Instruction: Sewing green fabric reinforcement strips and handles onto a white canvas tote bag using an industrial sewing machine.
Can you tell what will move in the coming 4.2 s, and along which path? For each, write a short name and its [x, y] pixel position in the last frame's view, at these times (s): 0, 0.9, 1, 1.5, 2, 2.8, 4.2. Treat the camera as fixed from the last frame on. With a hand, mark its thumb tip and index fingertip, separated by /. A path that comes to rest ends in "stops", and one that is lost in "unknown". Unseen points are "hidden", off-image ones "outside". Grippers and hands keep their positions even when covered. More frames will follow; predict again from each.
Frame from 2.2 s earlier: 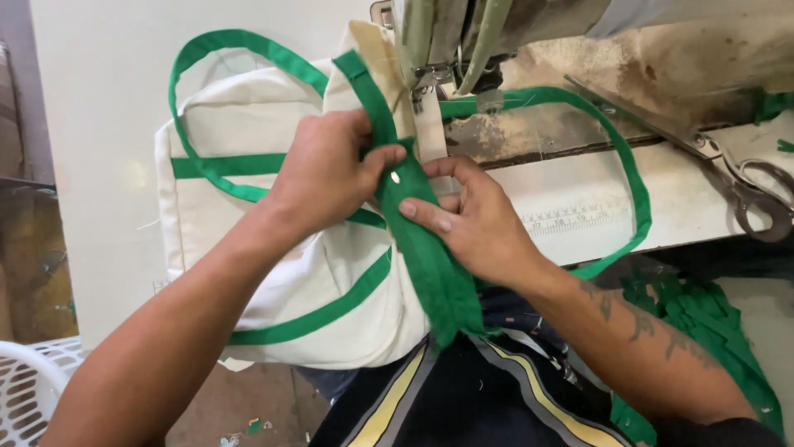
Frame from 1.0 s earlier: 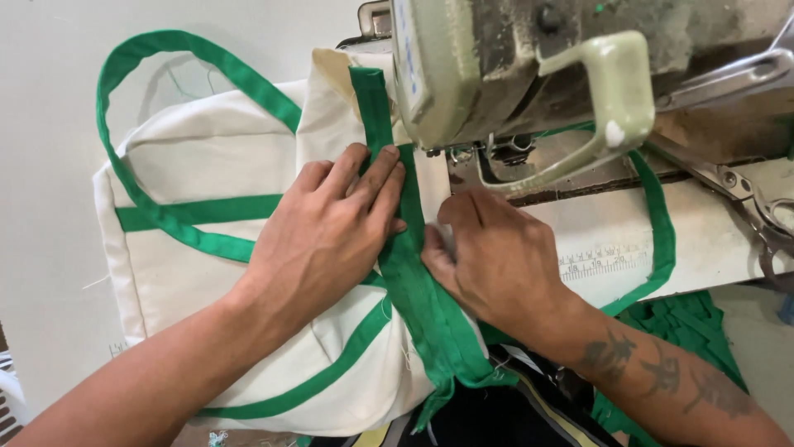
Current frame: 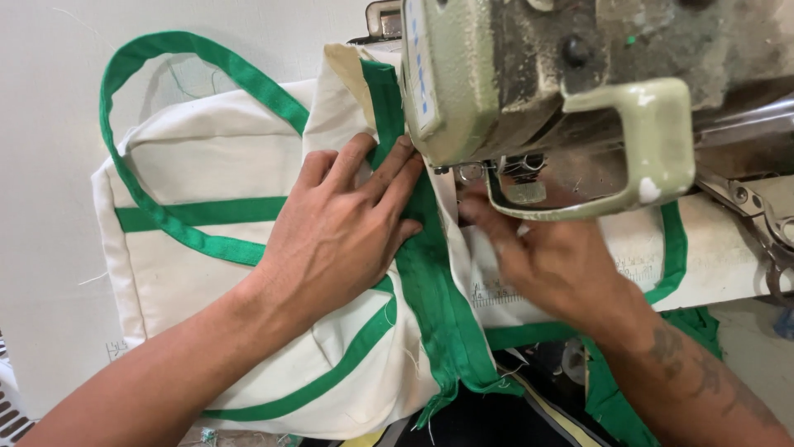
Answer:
white canvas tote bag with green handles: [283, 248] [281, 248] [280, 249] [282, 244] [299, 242] [290, 254] [298, 257]
green zipper strip: [424, 242] [414, 238] [410, 233] [410, 239] [392, 300] [381, 206] [396, 261]
left hand: [417, 229]/[415, 153] [419, 231]/[408, 174] [410, 232]/[401, 180] [345, 239]/[421, 202] [361, 229]/[323, 271] [386, 221]/[360, 182] [385, 208]/[385, 214]
right hand: [467, 211]/[459, 192] [431, 219]/[434, 164] [434, 224]/[431, 163] [442, 229]/[439, 173] [438, 225]/[433, 164] [432, 227]/[430, 175] [434, 223]/[430, 175]

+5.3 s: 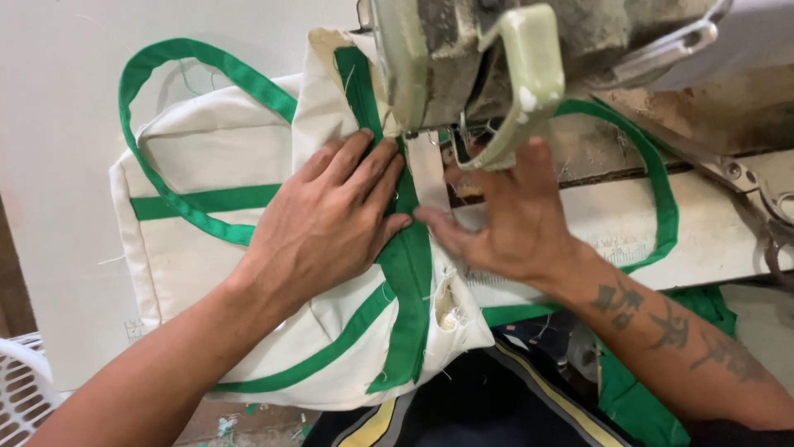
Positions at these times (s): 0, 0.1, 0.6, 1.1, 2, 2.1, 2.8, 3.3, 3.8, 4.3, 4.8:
white canvas tote bag with green handles: [292, 230] [289, 229] [279, 235] [276, 234] [281, 233] [282, 232] [283, 233] [285, 235] [285, 234] [278, 224] [277, 227]
green zipper strip: [403, 217] [402, 214] [401, 220] [403, 213] [402, 219] [410, 221] [403, 219] [404, 222] [399, 218] [400, 200] [397, 200]
left hand: [413, 220]/[397, 153] [410, 216]/[398, 153] [406, 230]/[397, 163] [413, 222]/[405, 156] [409, 228]/[401, 158] [411, 230]/[406, 157] [412, 227]/[403, 159] [399, 227]/[399, 176] [398, 229]/[413, 170] [397, 203]/[411, 153] [394, 207]/[408, 152]
right hand: [412, 221]/[454, 175] [420, 217]/[448, 194] [445, 220]/[456, 218] [463, 199]/[430, 180] [419, 255]/[457, 217] [441, 248]/[465, 251] [427, 220]/[414, 162] [418, 220]/[421, 156] [428, 229]/[425, 163] [428, 200]/[425, 143] [428, 206]/[427, 144]

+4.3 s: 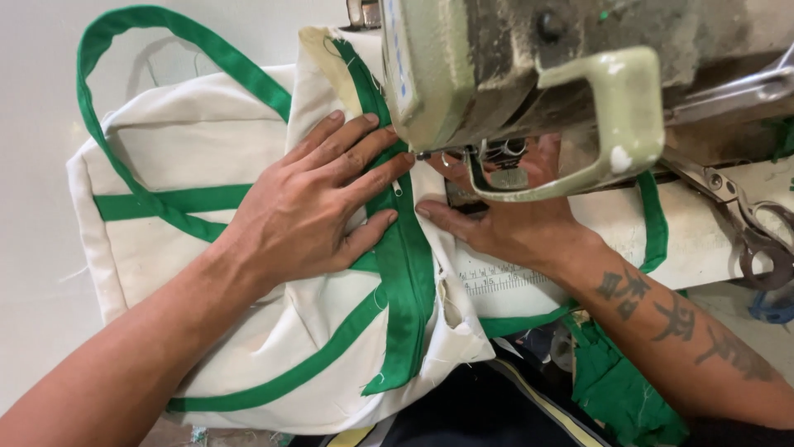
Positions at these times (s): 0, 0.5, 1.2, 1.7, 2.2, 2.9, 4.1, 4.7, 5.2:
white canvas tote bag with green handles: [267, 233] [265, 237] [274, 246] [266, 248] [264, 248] [263, 247] [266, 261] [286, 310] [308, 302]
green zipper strip: [399, 209] [396, 209] [403, 225] [404, 217] [403, 218] [401, 214] [395, 217] [410, 292] [408, 258]
left hand: [397, 212]/[412, 160] [394, 216]/[409, 158] [397, 232]/[400, 202] [409, 239]/[421, 186] [407, 235]/[417, 182] [404, 241]/[420, 182] [400, 238]/[417, 177] [290, 409]/[345, 382] [372, 371]/[369, 294]
right hand: [423, 206]/[423, 147] [423, 212]/[426, 149] [418, 213]/[417, 155] [484, 124]/[480, 117] [487, 131]/[505, 119] [738, 147]/[784, 137] [483, 103]/[454, 95] outside/[415, 294] outside/[503, 395]

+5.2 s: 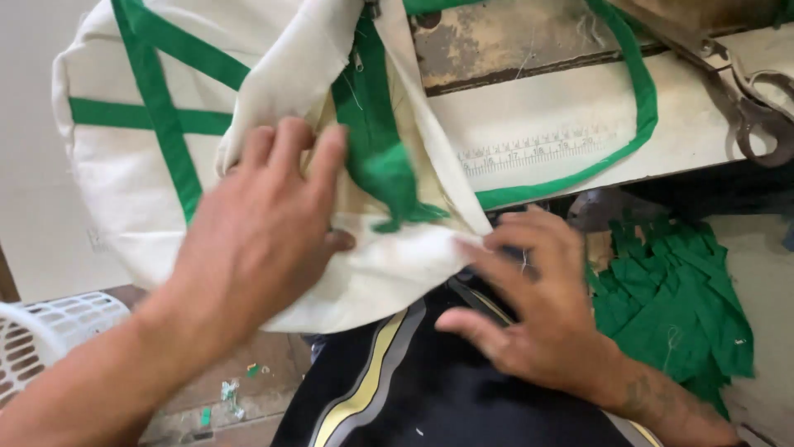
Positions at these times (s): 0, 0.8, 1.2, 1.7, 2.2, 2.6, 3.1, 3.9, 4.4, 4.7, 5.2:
white canvas tote bag with green handles: [267, 149] [270, 148] [267, 155] [273, 157] [277, 161] [275, 155] [290, 158] [245, 147] [251, 149] [242, 148] [238, 145]
green zipper strip: [368, 118] [378, 134] [382, 135] [379, 131] [379, 138] [381, 131] [381, 83] [370, 108] [372, 106] [369, 103] [366, 97]
left hand: [342, 238]/[332, 155] [423, 294]/[426, 215] [444, 314]/[423, 208] [443, 321]/[421, 216] [443, 323]/[435, 195] [442, 295]/[431, 202] [452, 175]/[444, 177] [382, 219]/[393, 172] [384, 197]/[397, 154] [372, 189]/[399, 148] [386, 177]/[374, 106]
right hand: [442, 312]/[464, 243] [492, 245]/[486, 260] [466, 275]/[491, 287] [443, 237]/[465, 237] [454, 239]/[482, 234] [453, 239]/[477, 255] [450, 245]/[482, 216] [437, 258]/[443, 266] [439, 261]/[454, 276] [443, 257]/[446, 257] [442, 266]/[463, 271]

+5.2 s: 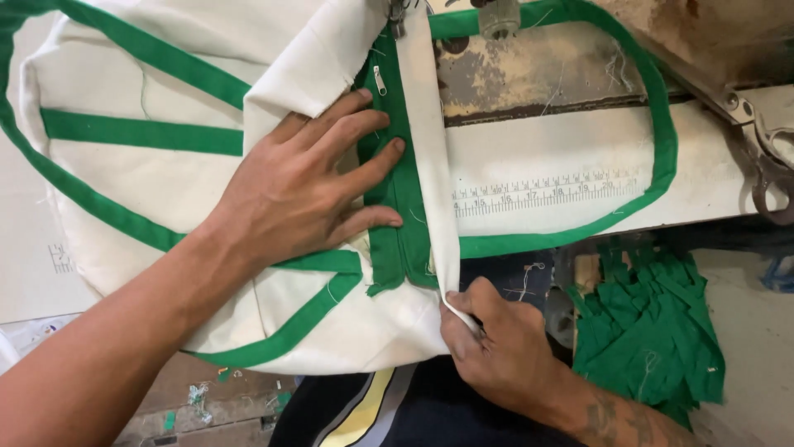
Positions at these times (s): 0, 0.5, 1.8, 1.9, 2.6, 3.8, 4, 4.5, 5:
white canvas tote bag with green handles: [242, 174] [242, 171] [244, 147] [237, 136] [223, 72] [241, 125] [236, 129] [236, 139] [234, 142]
green zipper strip: [391, 137] [390, 139] [382, 110] [378, 101] [368, 31] [395, 78] [398, 80] [395, 87] [393, 88]
left hand: [405, 223]/[398, 147] [398, 221]/[417, 159] [381, 197]/[416, 132] [378, 189]/[413, 124] [367, 127]/[404, 60] [385, 182]/[399, 164] [390, 205]/[415, 169] [390, 215]/[427, 168] [360, 217]/[418, 173]
right hand: [449, 310]/[471, 318] [432, 314]/[441, 297] [421, 209]/[404, 119] [422, 201]/[403, 116] [417, 142]/[413, 51] [511, 222]/[500, 217] [450, 231]/[481, 246] [437, 246]/[486, 234] [471, 213]/[509, 254]

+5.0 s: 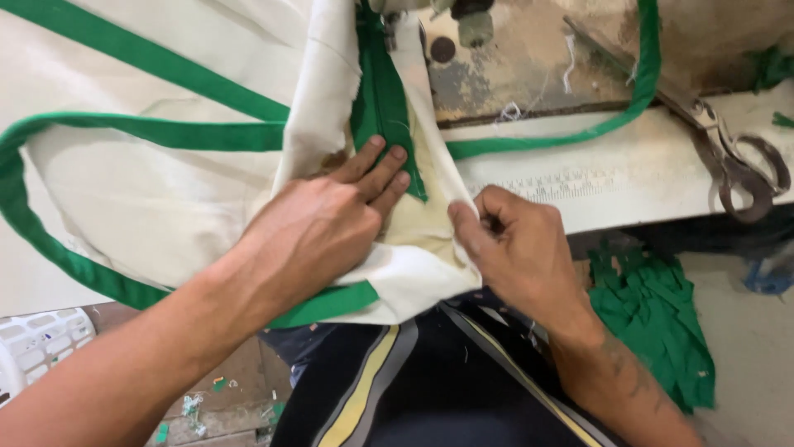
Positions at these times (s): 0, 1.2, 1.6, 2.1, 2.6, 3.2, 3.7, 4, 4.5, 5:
white canvas tote bag with green handles: [236, 143] [223, 142] [222, 145] [227, 147] [226, 143] [220, 142] [222, 141] [219, 99] [196, 62] [227, 91]
green zipper strip: [382, 93] [373, 84] [374, 79] [374, 94] [373, 75] [372, 72] [373, 74] [363, 43] [346, 8] [381, 75]
left hand: [354, 213]/[407, 170] [356, 196]/[413, 157] [370, 202]/[403, 152] [342, 225]/[399, 176] [397, 167]/[394, 121] [400, 172]/[378, 130] [380, 171]/[394, 132] [390, 144]/[387, 93] [362, 193]/[362, 144] [439, 244]/[439, 224]
right hand: [456, 207]/[492, 244] [411, 240]/[434, 232] [414, 191]/[406, 127] [417, 207]/[402, 137] [415, 212]/[401, 140] [413, 208]/[402, 135] [406, 208]/[397, 133] [406, 178]/[394, 98] [409, 145]/[393, 59] [433, 213]/[422, 177]

